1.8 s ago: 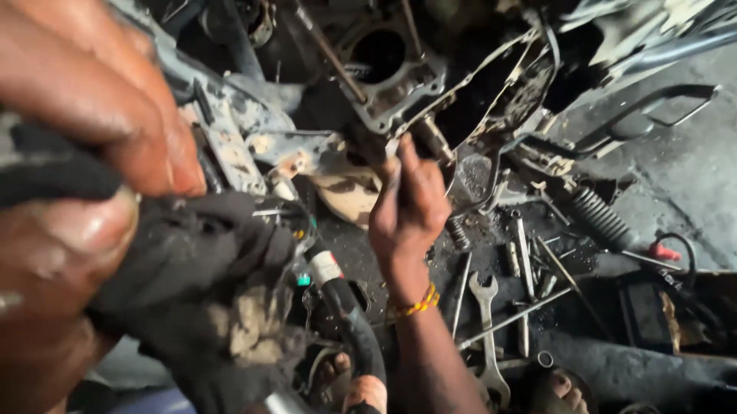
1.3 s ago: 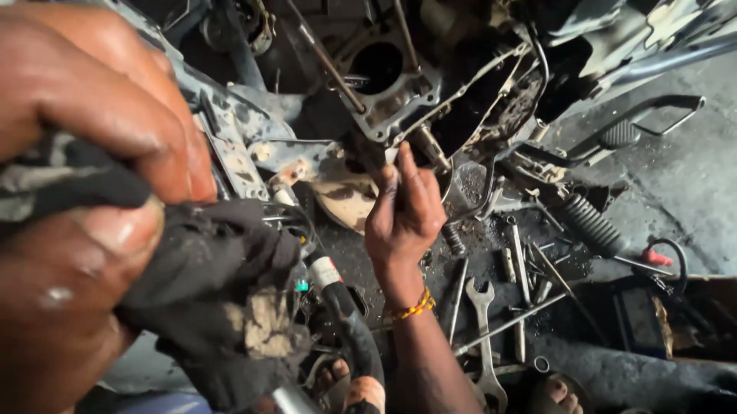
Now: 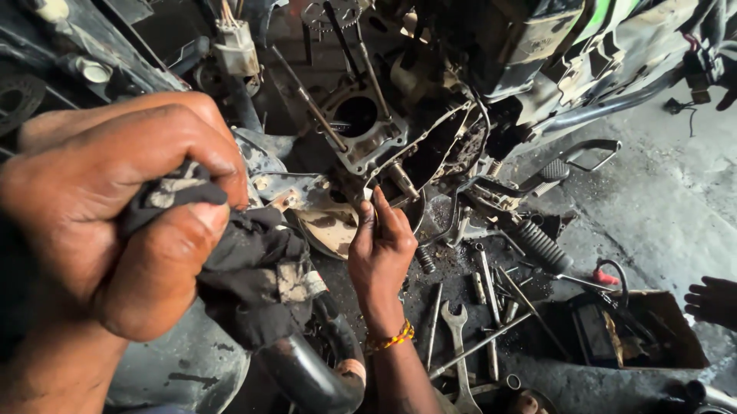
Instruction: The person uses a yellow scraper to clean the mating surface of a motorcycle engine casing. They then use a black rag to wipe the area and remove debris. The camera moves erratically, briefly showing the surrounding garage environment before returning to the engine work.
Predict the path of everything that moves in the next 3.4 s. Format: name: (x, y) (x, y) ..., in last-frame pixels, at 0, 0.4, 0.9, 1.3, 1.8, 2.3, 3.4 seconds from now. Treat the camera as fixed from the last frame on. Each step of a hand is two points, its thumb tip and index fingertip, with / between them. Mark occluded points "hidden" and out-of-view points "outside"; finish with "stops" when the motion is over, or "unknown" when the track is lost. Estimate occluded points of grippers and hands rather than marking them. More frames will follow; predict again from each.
small flat scraper blade: (367, 193) (372, 201) (366, 196) (363, 208) (384, 175) (367, 200) (384, 173)
left hand: (205, 209)/(218, 177) (199, 205)/(217, 183) (220, 200)/(233, 170) (231, 198)/(235, 187) (229, 195)/(235, 190) (233, 192)/(239, 178) (219, 189)/(224, 177)
right hand: (366, 206)/(375, 186) (372, 213)/(383, 194) (369, 208)/(377, 187) (367, 220)/(370, 202) (388, 186)/(394, 168) (372, 212)/(375, 197) (387, 190)/(390, 172)

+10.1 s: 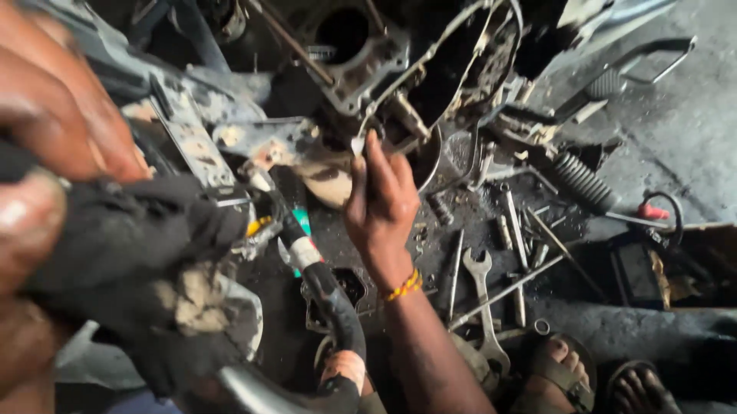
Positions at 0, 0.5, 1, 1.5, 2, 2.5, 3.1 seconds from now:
small flat scraper blade: (357, 145) (357, 144) (357, 162) (386, 181) (378, 165) (385, 161) (376, 163)
left hand: (36, 163)/(105, 126) (91, 201)/(104, 191) (46, 161)/(70, 150) (53, 174)/(81, 165) (47, 206)/(71, 201) (46, 186)/(67, 171) (60, 168)/(85, 165)
right hand: (361, 159)/(370, 132) (357, 160)/(369, 133) (363, 174)/(376, 149) (393, 182)/(381, 181) (388, 159)/(369, 173) (394, 155)/(373, 167) (390, 153)/(374, 170)

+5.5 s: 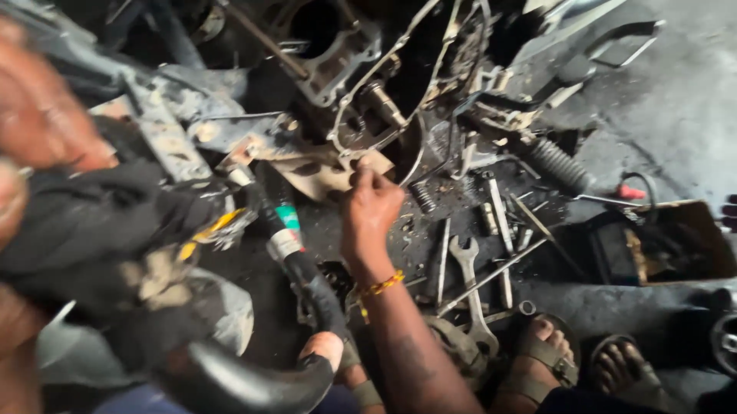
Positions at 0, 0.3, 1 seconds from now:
left hand: (35, 164)/(42, 139) (54, 197)/(71, 156) (21, 182)/(50, 169)

